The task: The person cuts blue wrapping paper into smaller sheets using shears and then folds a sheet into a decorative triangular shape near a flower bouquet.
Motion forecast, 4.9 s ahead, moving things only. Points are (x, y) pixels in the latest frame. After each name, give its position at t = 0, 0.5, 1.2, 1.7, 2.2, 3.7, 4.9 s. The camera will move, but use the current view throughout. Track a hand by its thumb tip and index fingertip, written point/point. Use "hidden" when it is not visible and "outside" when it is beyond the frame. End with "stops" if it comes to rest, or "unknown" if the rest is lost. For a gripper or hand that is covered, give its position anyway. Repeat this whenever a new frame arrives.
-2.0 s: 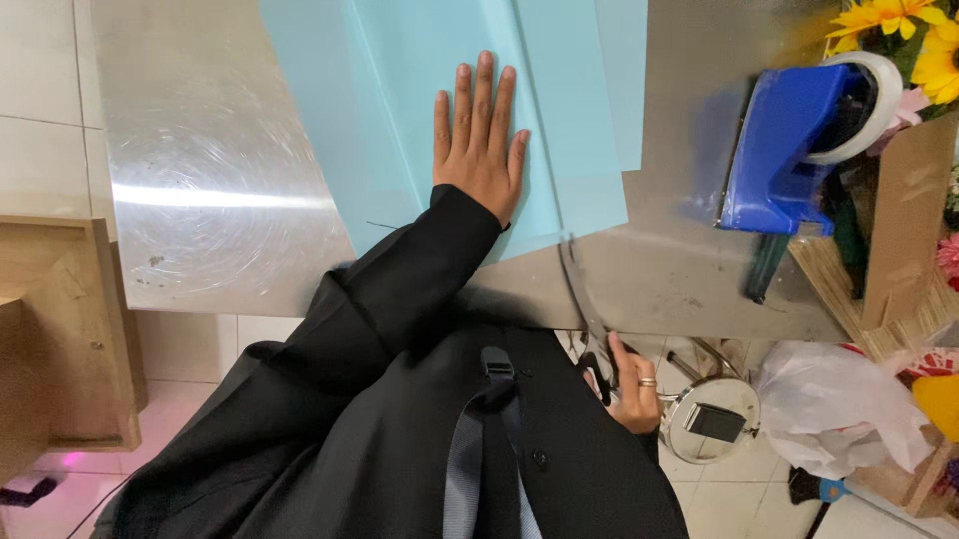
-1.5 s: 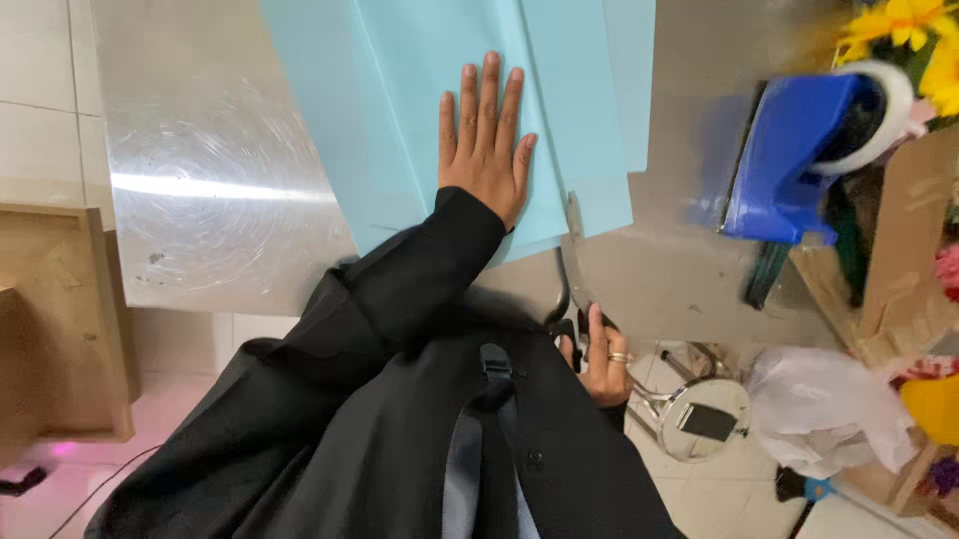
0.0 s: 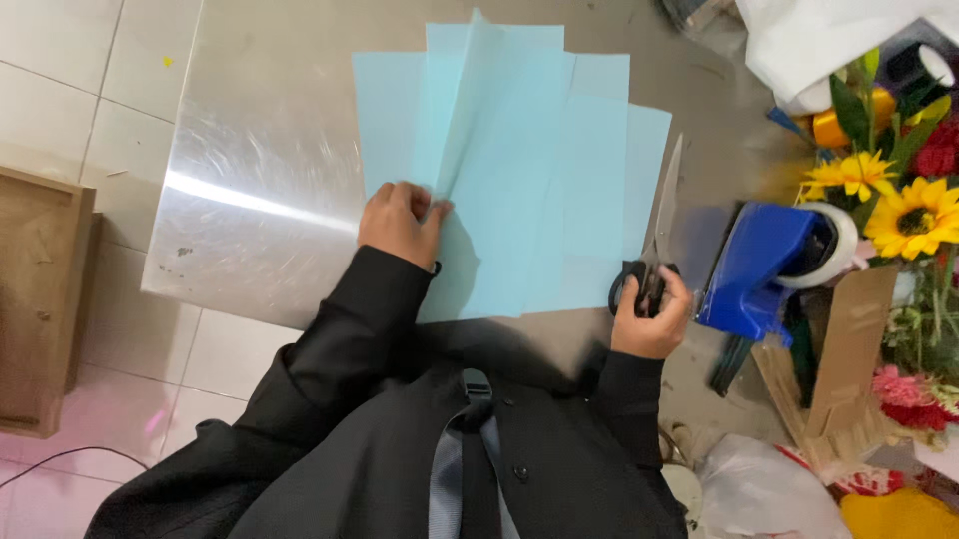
black-handled shears: (655, 247) (665, 251) (622, 321) (602, 265) (584, 250) (600, 321) (589, 272)
stack of narrow blue paper sheets: (487, 172) (516, 148) (510, 170) (513, 181) (506, 170) (465, 176) (467, 158)
left hand: (447, 217)/(424, 209) (545, 221)/(572, 153) (521, 270)/(509, 254) (536, 281)/(533, 250) (540, 301)/(539, 252) (563, 232)/(525, 175) (577, 259)/(545, 178)
right hand: (637, 284)/(666, 277) (638, 291)/(671, 286) (597, 362)/(632, 355) (580, 304)/(612, 286) (566, 288)/(591, 273) (584, 370)/(627, 343) (587, 321)/(608, 296)

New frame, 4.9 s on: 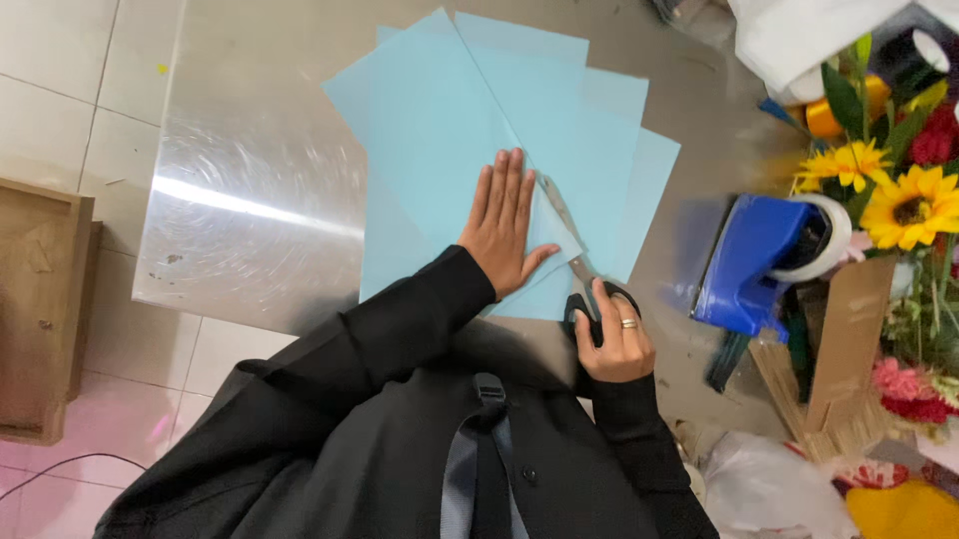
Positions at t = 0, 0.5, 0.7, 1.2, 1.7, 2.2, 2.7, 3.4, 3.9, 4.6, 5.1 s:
black-handled shears: (580, 269) (586, 262) (570, 233) outside (682, 187) stops
stack of narrow blue paper sheets: (453, 157) (438, 160) (432, 157) (432, 159) (432, 159) (458, 176) (471, 182) (476, 185) (461, 194) (541, 187) (541, 187)
large blue paper sheet: (562, 142) (562, 142) (562, 142) (562, 142) (562, 142) (562, 142) (562, 142) (562, 142) (384, 178) (406, 278) (759, 45)
left hand: (567, 257)/(533, 176) (547, 235)/(508, 171) (550, 242)/(512, 172) (554, 250)/(527, 179) (426, 218)/(384, 174) (421, 223)/(394, 175) (425, 225)/(398, 176) (424, 334)/(396, 237) (395, 310)/(405, 297) (300, 273)/(285, 230) (415, 258)/(424, 219)
right hand: (580, 319)/(600, 293) (587, 311)/(612, 328) (567, 281)/(595, 302) (700, 47)/(734, 72) (671, 224)/(688, 216) (521, 234)/(553, 238) (503, 241)/(560, 233) (510, 234)/(575, 225) (509, 240)/(570, 207) (548, 353)/(536, 309) outside

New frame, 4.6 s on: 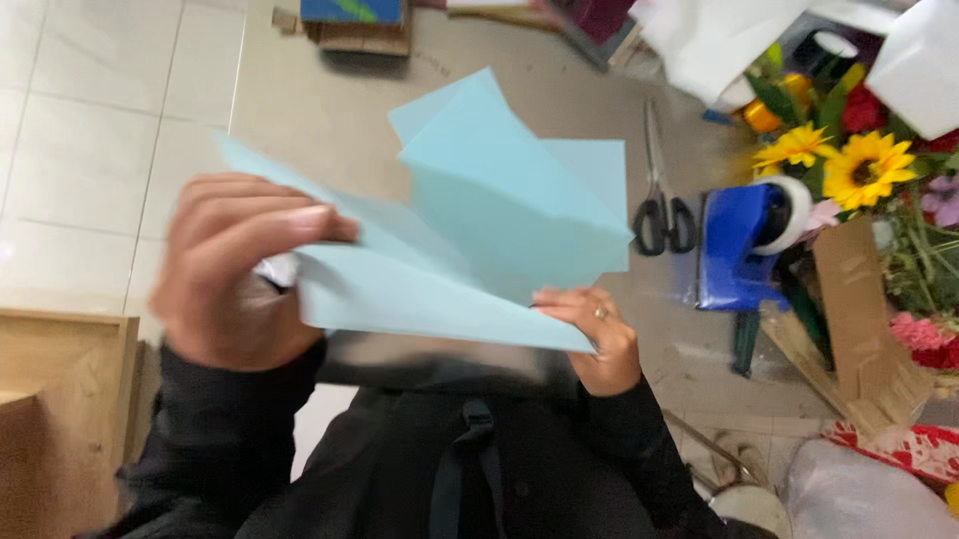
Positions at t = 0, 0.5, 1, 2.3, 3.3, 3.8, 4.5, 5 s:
black-handled shears: (658, 189) (658, 189) (658, 189) (658, 189) (677, 256) (673, 305) stops
stack of narrow blue paper sheets: (506, 187) (506, 187) (507, 197) (395, 199) stops
large blue paper sheet: (427, 284) (679, 73) hidden hidden hidden outside stops
pale blue folded paper sheet: (596, 180) (596, 180) (596, 180) (592, 185) (598, 185) (689, 264) (727, 241) (746, 257)
blue-wrapped bouquet with AQUA cardboard base: (357, 18) (357, 18) (357, 18) (357, 18) (357, 18) (357, 18) outside (455, 119)
left hand: (350, 270)/(341, 231) (432, 281)/(434, 251) (552, 335)/(569, 279) (582, 256)/(593, 236) (592, 235)/(591, 230) (628, 277)/(615, 307) outside (493, 283)/(470, 261)
right hand: (560, 346)/(543, 313) (863, 17)/outside outside (629, 190)/(653, 177) (662, 325)/(693, 282) (655, 297)/(689, 283) (750, 300)/(754, 288) (756, 297)/(774, 286)

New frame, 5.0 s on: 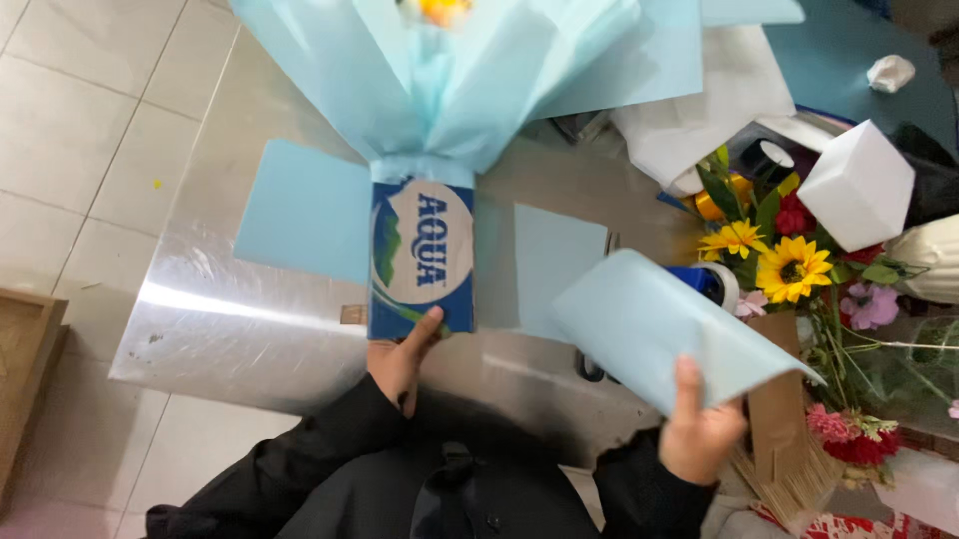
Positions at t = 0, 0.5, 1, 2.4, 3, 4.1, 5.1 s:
pale blue folded paper sheet: (674, 329) (457, 302) (544, 287) (565, 293) (557, 292) (536, 333) (539, 353)
blue-wrapped bouquet with AQUA cardboard base: (426, 157) (433, 179) stops
left hand: (440, 319)/(424, 293) (491, 360)/(467, 303) (503, 321)/(490, 295) (571, 342)/(549, 272) (545, 330)/(541, 295) (540, 342)/(523, 327) (533, 370)/(516, 356)
right hand: (684, 367)/(702, 358) (469, 416)/(468, 351) (605, 312)/(604, 302) (593, 313)/(586, 280) (576, 319)/(576, 294) (566, 345)/(635, 283) (522, 361)/(537, 314)

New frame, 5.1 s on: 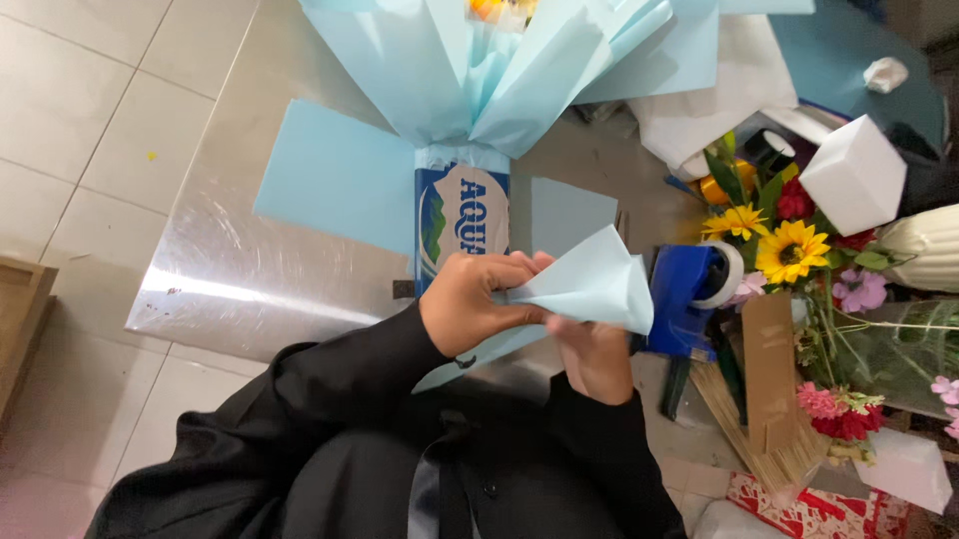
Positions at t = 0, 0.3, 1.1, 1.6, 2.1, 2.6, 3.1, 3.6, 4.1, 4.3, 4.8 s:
pale blue folded paper sheet: (562, 296) (544, 299) (533, 280) (536, 285) (546, 292) (552, 303) (568, 307) (553, 305) (548, 294) (539, 278) (583, 230)
left hand: (551, 319)/(535, 308) (539, 320)/(522, 308) (535, 309)/(510, 302) (542, 310)/(535, 287) (542, 310)/(535, 300) (562, 315)/(561, 295) (558, 321)/(554, 311) (562, 315)/(566, 293) (559, 289)/(563, 250) (540, 275)/(541, 225) (520, 263)/(521, 220)
right hand: (540, 313)/(555, 269) (603, 292)/(626, 249) (677, 283)/(666, 219) (585, 287)/(596, 263) (578, 310)/(625, 209) (552, 249)/(597, 260) (592, 319)/(606, 296) (584, 298)/(592, 287) (600, 315)/(598, 270) (589, 289)/(591, 267) (629, 310)/(624, 293)

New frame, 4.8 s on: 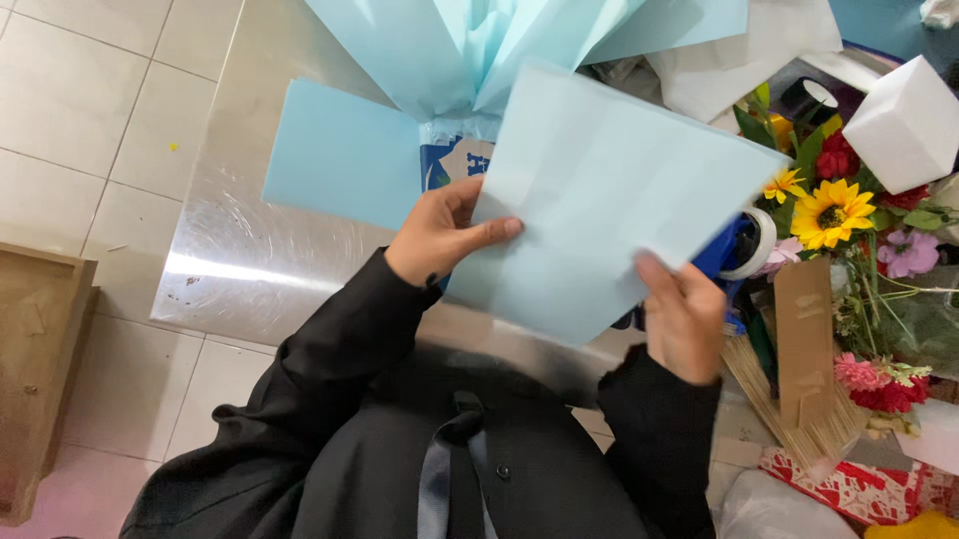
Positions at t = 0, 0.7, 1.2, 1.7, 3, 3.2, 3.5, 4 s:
pale blue folded paper sheet: (599, 202) (577, 230) (584, 219) (576, 226) (562, 288) (566, 291) (569, 272) (566, 282)
left hand: (531, 241)/(532, 195) (563, 229)/(546, 160) (582, 269)/(570, 211) (573, 258)/(565, 229) (570, 305)/(558, 297) (566, 313)/(537, 303) (563, 291)/(557, 271) (559, 299)/(554, 282)
right hand: (651, 285)/(646, 267) (601, 238)/(602, 227) (601, 257)/(587, 237) (583, 260)/(588, 254) (669, 279)/(679, 228) (691, 246)/(685, 263) (583, 308)/(615, 230) (601, 272)/(618, 262)

